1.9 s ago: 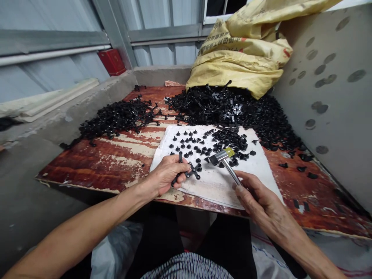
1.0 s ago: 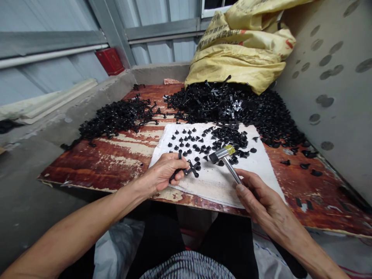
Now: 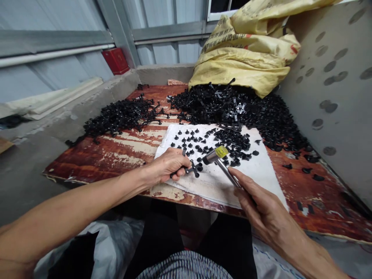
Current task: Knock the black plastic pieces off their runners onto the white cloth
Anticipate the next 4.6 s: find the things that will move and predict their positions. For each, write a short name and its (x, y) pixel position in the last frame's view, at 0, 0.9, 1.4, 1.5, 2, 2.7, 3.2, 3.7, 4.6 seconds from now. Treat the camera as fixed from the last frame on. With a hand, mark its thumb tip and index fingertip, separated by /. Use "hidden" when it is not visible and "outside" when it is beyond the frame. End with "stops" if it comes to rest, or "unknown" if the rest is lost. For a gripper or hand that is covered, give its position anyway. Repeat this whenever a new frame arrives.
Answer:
mallet with black and yellow tips: (237, 184) (231, 181) (221, 174) (215, 176) (217, 173) (232, 174) (232, 174) (232, 174) (219, 166)
black plastic crossed runner: (187, 167) (192, 175) (200, 183) (198, 181) (199, 189) (190, 171) stops
left hand: (190, 165)/(189, 161) (197, 169)/(192, 169) (188, 179)/(187, 171) (187, 172)/(185, 159) (199, 181)/(195, 192) (195, 160)/(189, 168) (194, 160)/(189, 168) stops
right hand: (239, 192)/(226, 168) (226, 183)/(218, 172) (209, 174)/(212, 183) (205, 176)/(209, 185) (208, 173)/(209, 181) (224, 171)/(220, 173) (225, 172)/(220, 173) (225, 172)/(220, 173) (229, 182)/(214, 156)

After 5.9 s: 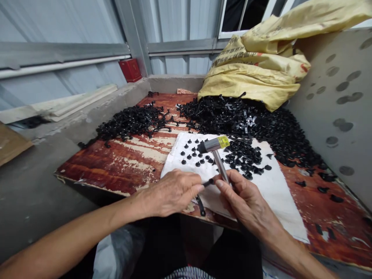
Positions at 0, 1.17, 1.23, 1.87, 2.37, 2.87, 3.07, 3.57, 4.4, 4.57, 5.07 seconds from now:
mallet with black and yellow tips: (226, 180) (236, 181) (237, 181) (232, 177) (234, 165) (229, 168) (230, 174) (228, 175) stops
black plastic crossed runner: (201, 194) (193, 172) (193, 172) (193, 171) (193, 172) (192, 173) (171, 159) (169, 163) stops
left hand: (202, 186)/(193, 196) (195, 165)/(185, 172) (195, 165)/(185, 172) (196, 164)/(185, 171) (195, 165)/(184, 172) (194, 166)/(184, 174) (182, 156)/(174, 163) (177, 157)/(171, 156) (174, 160)/(171, 157) stops
right hand: (214, 180)/(216, 187) (228, 180)/(230, 191) (228, 180)/(230, 191) (230, 180)/(219, 161) (229, 175)/(216, 152) (227, 177)/(215, 155) (227, 176)/(223, 158) (224, 177)/(221, 162) stops

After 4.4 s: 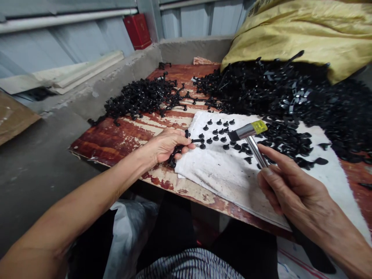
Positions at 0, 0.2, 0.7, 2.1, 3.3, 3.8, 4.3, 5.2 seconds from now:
mallet with black and yellow tips: (265, 168) (265, 168) (265, 168) (230, 154) hidden hidden hidden (304, 175)
black plastic crossed runner: hidden hidden hidden hidden hidden hidden (219, 105) (265, 189)
left hand: (191, 143)/(187, 139) (191, 143)/(187, 139) (191, 143)/(188, 139) (191, 145)/(189, 140) (180, 101)/(184, 100) (199, 101)/(205, 99) (214, 106)/(214, 108) (267, 182)/(258, 189)
right hand: (263, 170)/(254, 149) (263, 170)/(253, 149) (263, 171)/(253, 149) (244, 168)/(223, 142) unknown

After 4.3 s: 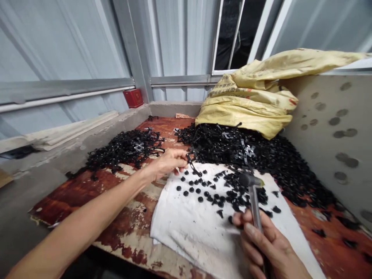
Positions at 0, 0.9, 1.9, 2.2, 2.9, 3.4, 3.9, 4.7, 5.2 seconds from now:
mallet with black and yellow tips: hidden (256, 237) (250, 239) (250, 239) (248, 237) (208, 199) (201, 197) (205, 216) (212, 215)
black plastic crossed runner: (191, 163) (231, 256) (169, 201) (169, 201) (167, 200) (167, 197) (167, 197) (174, 238) (171, 203)
left hand: (186, 164)/(187, 165) (233, 246)/(229, 256) (177, 190)/(171, 199) (177, 190)/(171, 200) (175, 189)/(169, 196) (174, 188)/(169, 193) (173, 190)/(168, 194) (185, 222)/(181, 223) (178, 197)/(174, 200)

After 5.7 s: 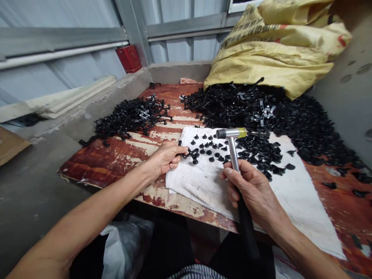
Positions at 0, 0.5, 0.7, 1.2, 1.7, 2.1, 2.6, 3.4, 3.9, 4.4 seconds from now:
mallet with black and yellow tips: (237, 170) (237, 171) (237, 171) (236, 170) (232, 168) (225, 167) (232, 160) (216, 161) (261, 184) (261, 186)
black plastic crossed runner: (186, 153) (186, 154) (186, 153) (187, 153) (187, 151) (187, 152) (188, 151) (188, 151) (203, 175) (205, 174)
left hand: (187, 150)/(183, 149) (188, 150)/(184, 148) (188, 150)/(184, 149) (189, 149)/(183, 148) (189, 148)/(184, 146) (190, 147)/(184, 145) (191, 147)/(185, 146) (190, 147)/(185, 147) (208, 161)/(202, 170) (208, 160)/(203, 170)
right hand: (223, 166)/(225, 169) (223, 167)/(226, 168) (224, 166)/(226, 168) (224, 167)/(226, 169) (223, 167)/(219, 170) (228, 173)/(214, 149) (231, 169)/(217, 142) (229, 174)/(212, 149) (257, 181)/(253, 163) (259, 181)/(254, 163)

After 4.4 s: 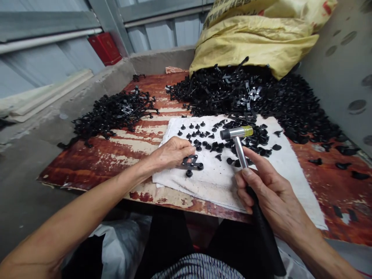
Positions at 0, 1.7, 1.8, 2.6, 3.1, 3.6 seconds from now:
mallet with black and yellow tips: (245, 170) (247, 150) (219, 154) (241, 162) stops
black plastic crossed runner: (191, 164) (187, 163) (187, 161) (203, 163) (179, 148) (181, 152)
left hand: (194, 150)/(189, 160) (193, 151)/(183, 157) (193, 151)/(183, 158) (193, 149)/(188, 161) (185, 142)/(180, 151) (184, 145)/(182, 152)
right hand: (242, 165)/(239, 147) (239, 163)/(226, 128) (234, 166)/(216, 136) (222, 159)/(232, 173) (228, 157)/(228, 162) (230, 155)/(230, 159)

